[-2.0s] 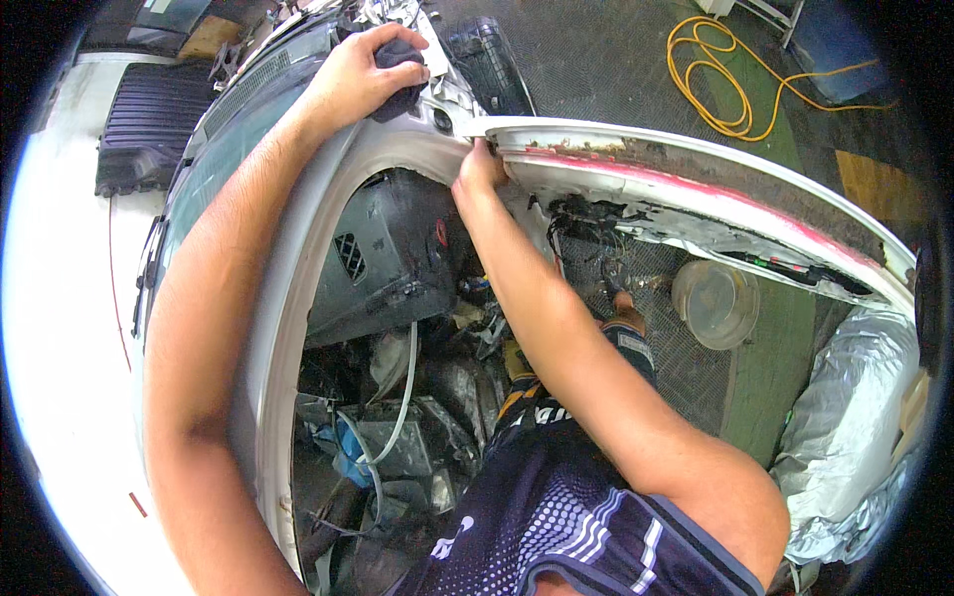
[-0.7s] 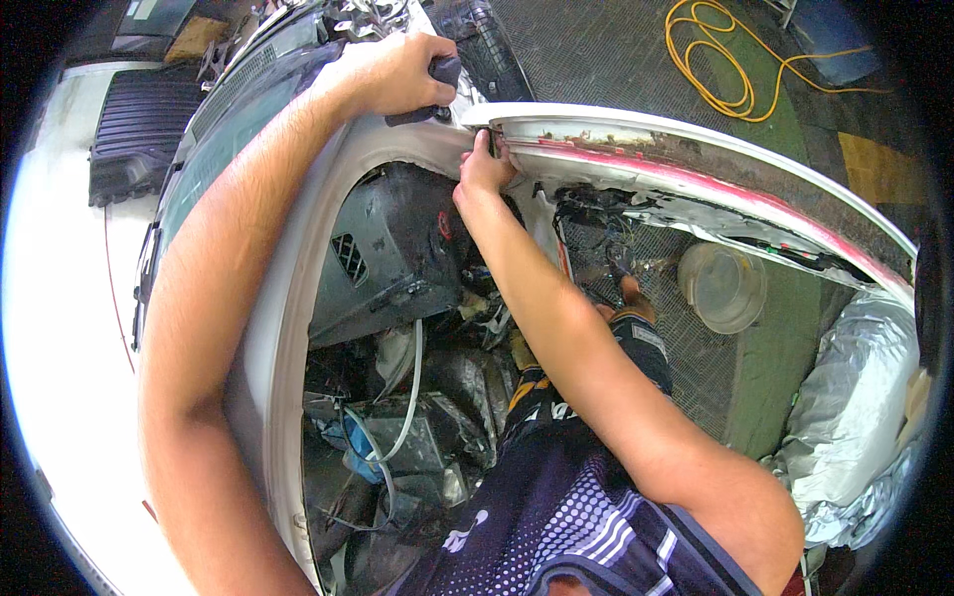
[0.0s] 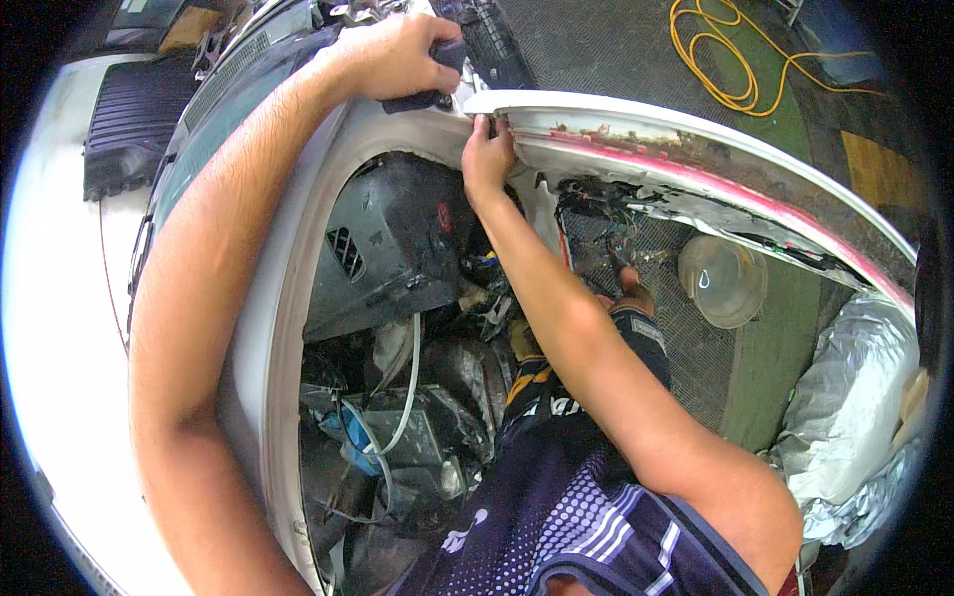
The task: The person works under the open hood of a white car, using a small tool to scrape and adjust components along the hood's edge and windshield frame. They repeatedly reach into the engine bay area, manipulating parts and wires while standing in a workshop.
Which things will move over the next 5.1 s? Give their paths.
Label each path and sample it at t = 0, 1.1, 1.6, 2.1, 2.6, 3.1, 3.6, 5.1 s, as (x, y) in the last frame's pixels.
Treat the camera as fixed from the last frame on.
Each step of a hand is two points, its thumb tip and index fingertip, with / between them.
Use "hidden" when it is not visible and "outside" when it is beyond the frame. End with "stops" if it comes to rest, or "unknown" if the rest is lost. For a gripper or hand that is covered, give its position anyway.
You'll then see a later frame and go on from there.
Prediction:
dark blue wet rag: (438, 69) (424, 60) (404, 83) (410, 81) (406, 86) (408, 90) (404, 84) (381, 84)
left hand: (443, 85)/(449, 47) (455, 57)/(440, 48) (460, 59)/(432, 54) (448, 69)/(422, 62) (459, 63)/(436, 52) (464, 61)/(437, 55) (467, 60)/(452, 55) (418, 67)/(392, 55)
right hand: (476, 110)/(484, 120) (475, 127)/(479, 126) (463, 117)/(463, 110) (472, 134)/(472, 125) (480, 116)/(487, 118) (479, 119)/(487, 112) (467, 124)/(467, 116) (463, 130)/(458, 111)

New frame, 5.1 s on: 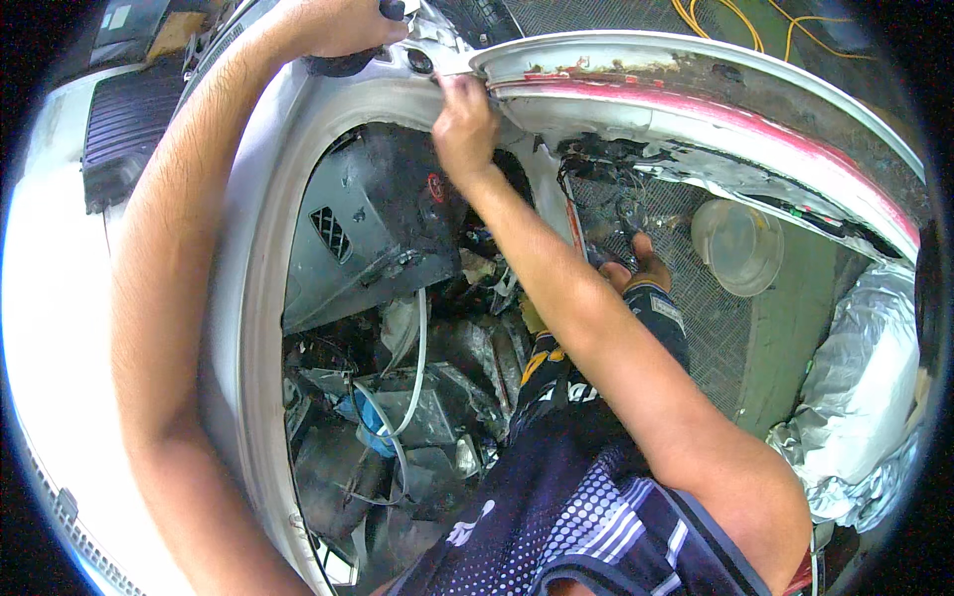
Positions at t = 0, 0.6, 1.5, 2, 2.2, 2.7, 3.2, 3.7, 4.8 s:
dark blue wet rag: (352, 57) (339, 67) (362, 50) (363, 48) (357, 53) (366, 52) (383, 40) outside (609, 406)
small black sandpaper piece: hidden (434, 94) (462, 84) (481, 86) (474, 90) (467, 106) (535, 185) (769, 293) (832, 315)
left hand: (388, 35)/(362, 27) (387, 32)/(358, 29) (411, 18)/(385, 18) (411, 15)/(383, 13) (410, 22)/(379, 19) (413, 16)/(386, 10) (409, 9)/(385, 8) outside (602, 401)/(592, 395)
right hand: (450, 97)/(443, 78) (431, 77)/(432, 81) (462, 64)/(466, 69) (464, 73)/(468, 68) (460, 83)/(461, 74) (457, 109)/(466, 74) (527, 187)/(528, 171) (769, 288)/(773, 285) (834, 308)/(837, 306)

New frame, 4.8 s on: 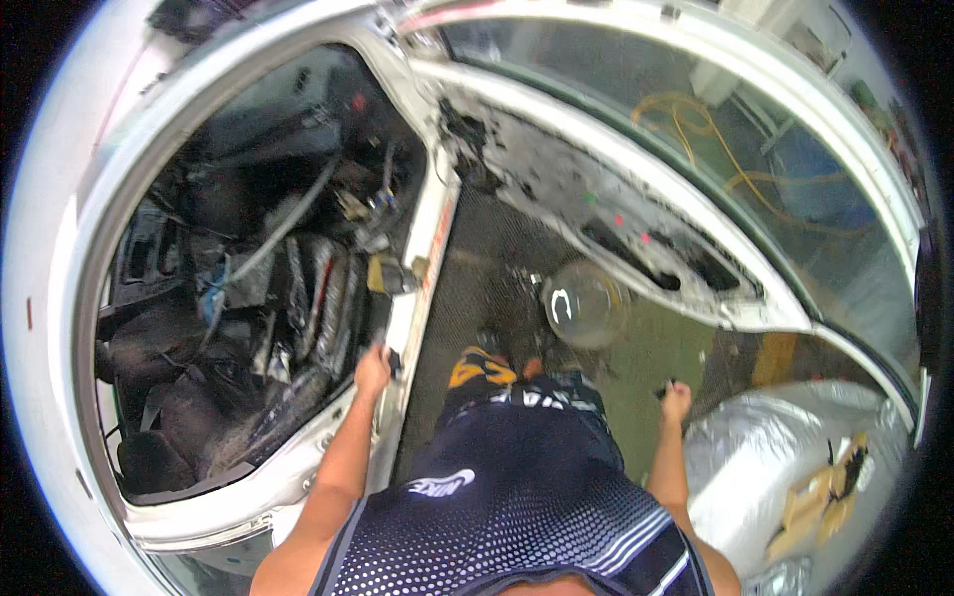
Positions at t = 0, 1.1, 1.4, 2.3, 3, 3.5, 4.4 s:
dark blue wet rag: (392, 362) (556, 309) (580, 316) (483, 261) outside (337, 1) outside
small black sandpaper piece: (663, 390) hidden hidden (526, 248) (368, 31) (337, 32) hidden
left hand: (387, 349)/(382, 346) (558, 311)/(551, 315) (578, 304)/(575, 308) (497, 253)/(490, 237) outside (353, 4)/outside outside
right hand: (666, 384)/(672, 384) (572, 331)/(578, 330) (589, 308)/(580, 314) (517, 240)/(526, 233) (356, 35)/(384, 29) (336, 23)/(346, 37) (360, 22)/(377, 44)

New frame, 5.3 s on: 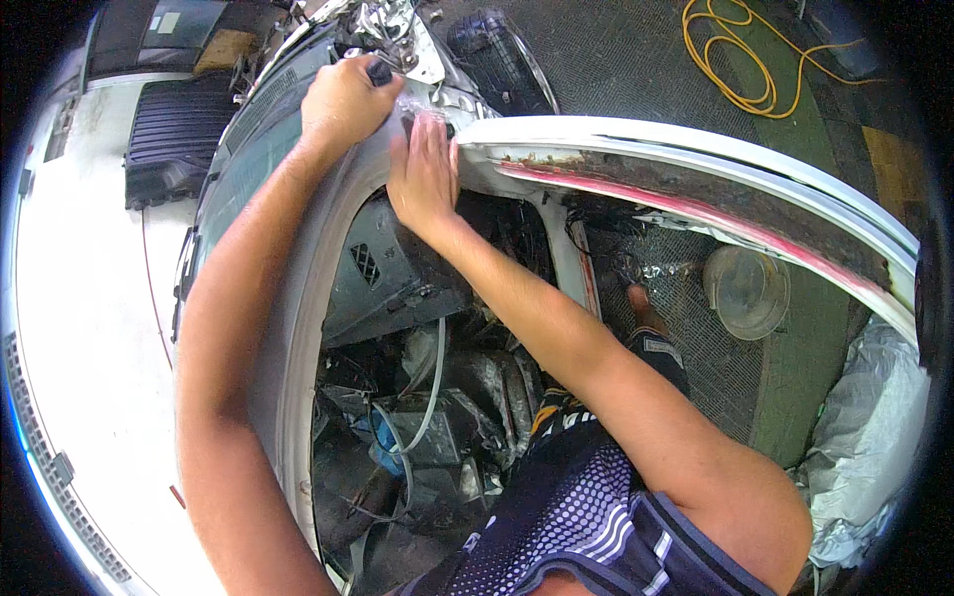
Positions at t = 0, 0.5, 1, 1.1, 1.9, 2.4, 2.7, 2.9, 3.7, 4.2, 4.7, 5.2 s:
dark blue wet rag: (377, 73) (387, 60) (401, 67) (404, 73) (391, 41) (381, 51) (381, 50) (382, 48) (384, 43) (384, 41) (385, 43) (424, 55)
small black sandpaper piece: hidden hidden (499, 188) (497, 193) (455, 51) (481, 101) (476, 100) (474, 102) (462, 102) (461, 105) (467, 106) (478, 91)
left hand: (399, 80)/(378, 68) (407, 63)/(391, 53) (416, 54)/(395, 49) (419, 49)/(399, 45) (403, 38)/(373, 37) (403, 44)/(376, 51) (403, 44)/(377, 50) (402, 44)/(375, 48) (405, 44)/(376, 48) (405, 44)/(376, 45) (406, 45)/(374, 43) (416, 81)/(415, 61)
right hand: (394, 141)/(423, 117) (428, 127)/(449, 109) (489, 187)/(494, 182) (486, 192)/(490, 187) (460, 64)/(449, 50) (467, 117)/(476, 102) (462, 116)/(470, 98) (460, 113)/(471, 98) (458, 112)/(456, 97) (463, 113)/(461, 101) (474, 118)/(468, 106) (467, 102)/(467, 91)

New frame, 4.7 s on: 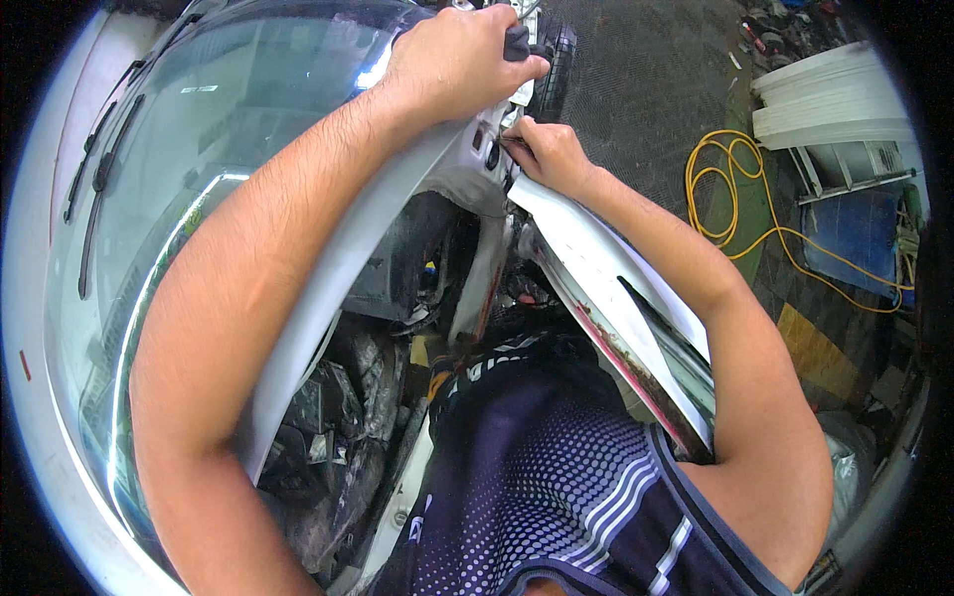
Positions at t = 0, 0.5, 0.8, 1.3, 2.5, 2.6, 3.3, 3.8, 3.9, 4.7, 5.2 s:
dark blue wet rag: (516, 43) (539, 89) (539, 92) hidden hidden hidden (864, 442) (605, 452) (607, 447) (619, 411) (623, 398)
small black sandpaper piece: (511, 137) (536, 136) (520, 145) (556, 136) (626, 147) (630, 146) (674, 588) (626, 435) (622, 423) (629, 396) (631, 387)
left hand: (538, 69)/(500, 29) (512, 108)/(522, 83) (508, 112)/(492, 86) (518, 103)/(511, 87) (541, 99)/(540, 79) (540, 98)/(539, 77) (827, 525)/(810, 397) (620, 445)/(619, 431) (617, 433)/(614, 423) (612, 344)/(602, 341) (634, 393)/(625, 387)
right hand: (509, 151)/(514, 138) (519, 139)/(524, 126) (504, 153)/(504, 139) (544, 145)/(547, 136) (611, 147)/(610, 141) (619, 149)/(619, 138) (687, 590)/(677, 564) (632, 445)/(622, 417) (619, 442)/(614, 418) (619, 345)/(613, 343) (634, 387)/(630, 384)

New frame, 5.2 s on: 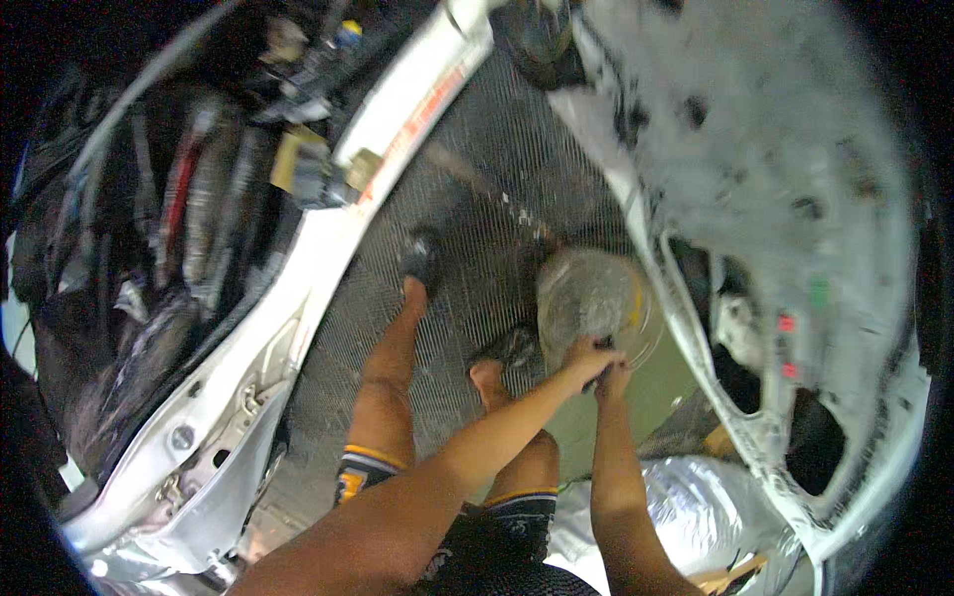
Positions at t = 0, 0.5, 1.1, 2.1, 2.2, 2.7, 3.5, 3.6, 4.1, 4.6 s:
dark blue wet rag: (599, 358) (672, 176) hidden hidden hidden hidden hidden hidden hidden hidden
small black sandpaper piece: (608, 349) (610, 189) outside hidden hidden hidden hidden hidden hidden outside
left hand: (621, 354)/(604, 343) (773, 63)/(662, 18) unknown
right hand: (615, 351)/(608, 345) (552, 98)/(533, 72) outside unknown

